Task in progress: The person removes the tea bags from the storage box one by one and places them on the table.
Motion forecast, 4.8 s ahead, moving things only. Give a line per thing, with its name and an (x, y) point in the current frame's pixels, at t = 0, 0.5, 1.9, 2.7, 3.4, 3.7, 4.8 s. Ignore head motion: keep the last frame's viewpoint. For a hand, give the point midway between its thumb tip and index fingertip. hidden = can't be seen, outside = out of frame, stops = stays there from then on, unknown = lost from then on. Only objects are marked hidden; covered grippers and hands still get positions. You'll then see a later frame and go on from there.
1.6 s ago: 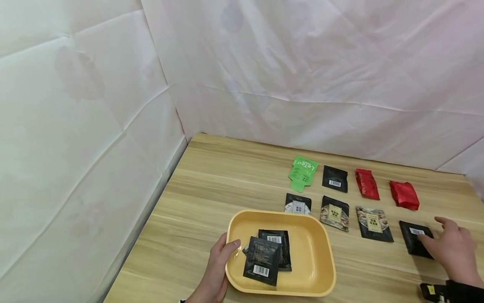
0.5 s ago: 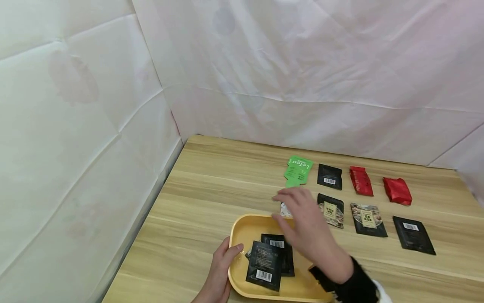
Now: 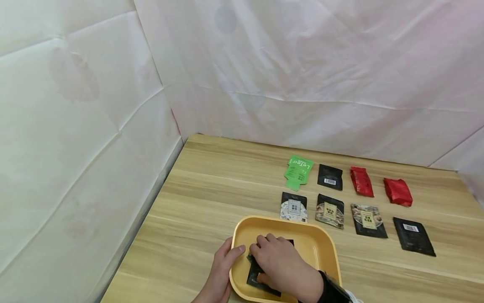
black tea bag with barcode: hidden hidden (306, 223) (432, 266) (430, 275) stops
right hand: (256, 271) (253, 270) (302, 210) (451, 256) unknown

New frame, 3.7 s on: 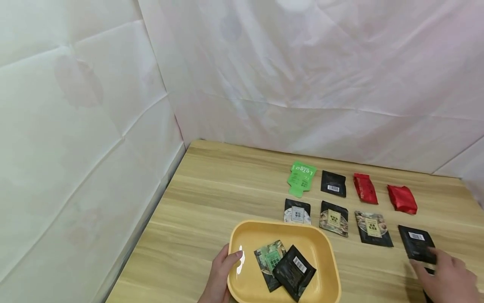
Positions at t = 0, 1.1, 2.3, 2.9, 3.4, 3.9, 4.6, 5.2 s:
green patterned tea bag: (271, 263) hidden (284, 243) (366, 222) (395, 277) (388, 271) stops
right hand: (429, 260) (268, 270) (285, 244) (363, 224) (391, 268) (383, 258) (350, 233) (280, 251)

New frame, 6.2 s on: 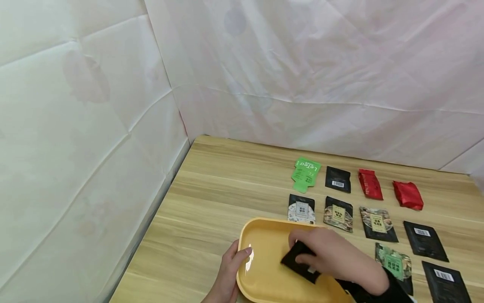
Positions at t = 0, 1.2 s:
square black tea bag with barcode: (303, 262) (348, 255)
right hand: (295, 257) (345, 243)

